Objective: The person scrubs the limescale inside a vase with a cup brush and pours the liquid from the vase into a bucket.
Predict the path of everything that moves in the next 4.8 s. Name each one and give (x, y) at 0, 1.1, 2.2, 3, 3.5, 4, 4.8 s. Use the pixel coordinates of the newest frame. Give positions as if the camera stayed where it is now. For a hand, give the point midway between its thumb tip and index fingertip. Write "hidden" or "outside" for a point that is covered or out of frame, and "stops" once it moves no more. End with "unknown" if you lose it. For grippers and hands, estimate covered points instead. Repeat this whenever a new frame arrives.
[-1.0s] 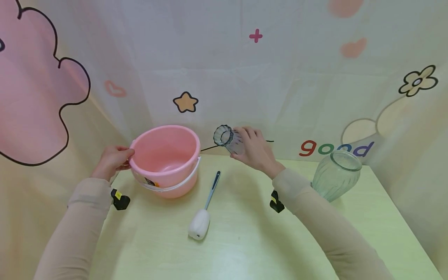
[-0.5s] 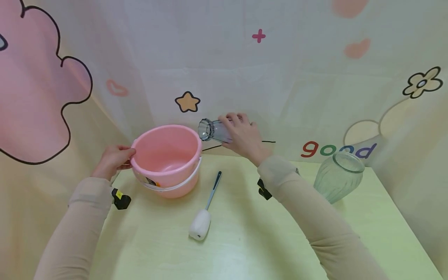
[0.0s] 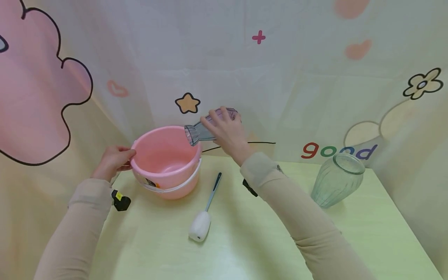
small purple glass vase: (211, 127) (204, 127) (203, 129) (213, 120) (228, 131) (238, 156) (252, 176)
left hand: (142, 150) (142, 150) (142, 149) (144, 140) (196, 138) (231, 157) (248, 174)
right hand: (210, 132) (203, 132) (205, 132) (217, 124) (230, 129) (237, 155) (251, 173)

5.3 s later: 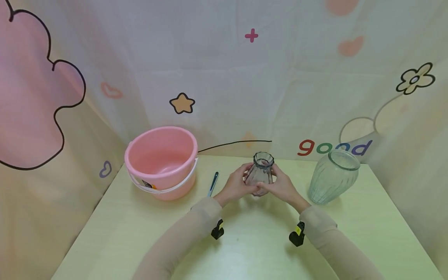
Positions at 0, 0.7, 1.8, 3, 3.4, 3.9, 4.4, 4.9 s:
small purple glass vase: (260, 175) (267, 172) (269, 169) stops
left hand: (256, 172) (263, 168) (263, 165) (257, 180) (264, 189) (267, 192) (271, 193) (279, 193)
right hand: (259, 171) (267, 167) (270, 164) (298, 168) (332, 165) (351, 166) (347, 169) (340, 169)

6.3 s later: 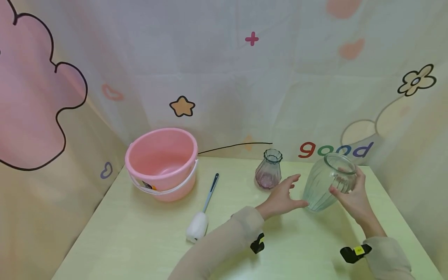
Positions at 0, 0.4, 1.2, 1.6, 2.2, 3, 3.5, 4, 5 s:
large green ribbed glass vase: (330, 183) (321, 189) (308, 190) (289, 190) (263, 195) (249, 197) stops
left hand: (300, 185) (307, 182) (296, 184) (279, 185) (256, 189) (243, 194) (243, 196) (238, 195) (228, 171)
right hand: (334, 173) (326, 178) (311, 180) (293, 183) (269, 186) (255, 190) stops

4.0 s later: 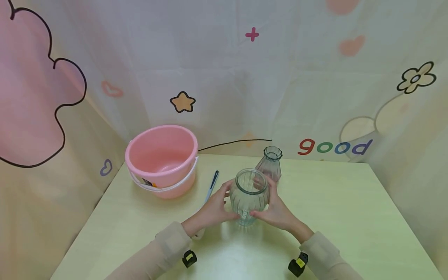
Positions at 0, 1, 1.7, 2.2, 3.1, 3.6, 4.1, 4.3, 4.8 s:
white sponge cup brush with blue handle: (206, 201) (206, 201) (201, 226) (203, 226) (199, 207) (198, 206) (209, 188) (212, 182) (218, 159)
left hand: (238, 193) (228, 168) (220, 173) (217, 173) (222, 166) (227, 154) (229, 144) (229, 138) (226, 116)

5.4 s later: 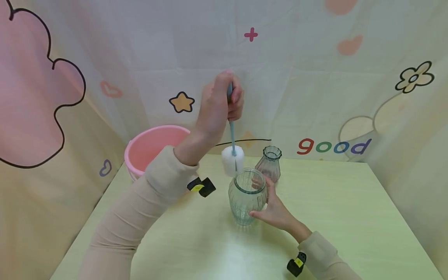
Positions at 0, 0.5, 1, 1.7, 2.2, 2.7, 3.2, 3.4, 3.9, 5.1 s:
white sponge cup brush with blue handle: (233, 140) (249, 153) (250, 165) (251, 173) (250, 183) (247, 190) (246, 194) (246, 195) (248, 190) (249, 190)
left hand: (234, 93) (252, 106) (255, 119) (255, 131) (252, 143) (250, 158) (253, 166) (255, 167) (251, 158) (255, 155)

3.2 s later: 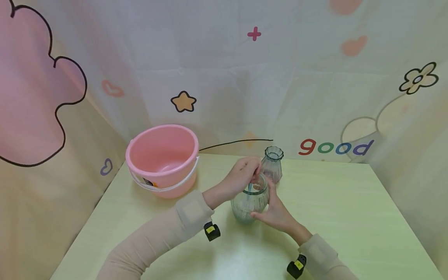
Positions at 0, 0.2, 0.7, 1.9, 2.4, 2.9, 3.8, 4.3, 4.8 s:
white sponge cup brush with blue handle: (249, 195) (248, 196) (250, 191) (251, 191) (249, 196) (250, 194) (252, 185) (253, 191) (250, 197)
left hand: (256, 167) (257, 168) (254, 159) (257, 156) (258, 165) (258, 163) (257, 142) (259, 156) (260, 167)

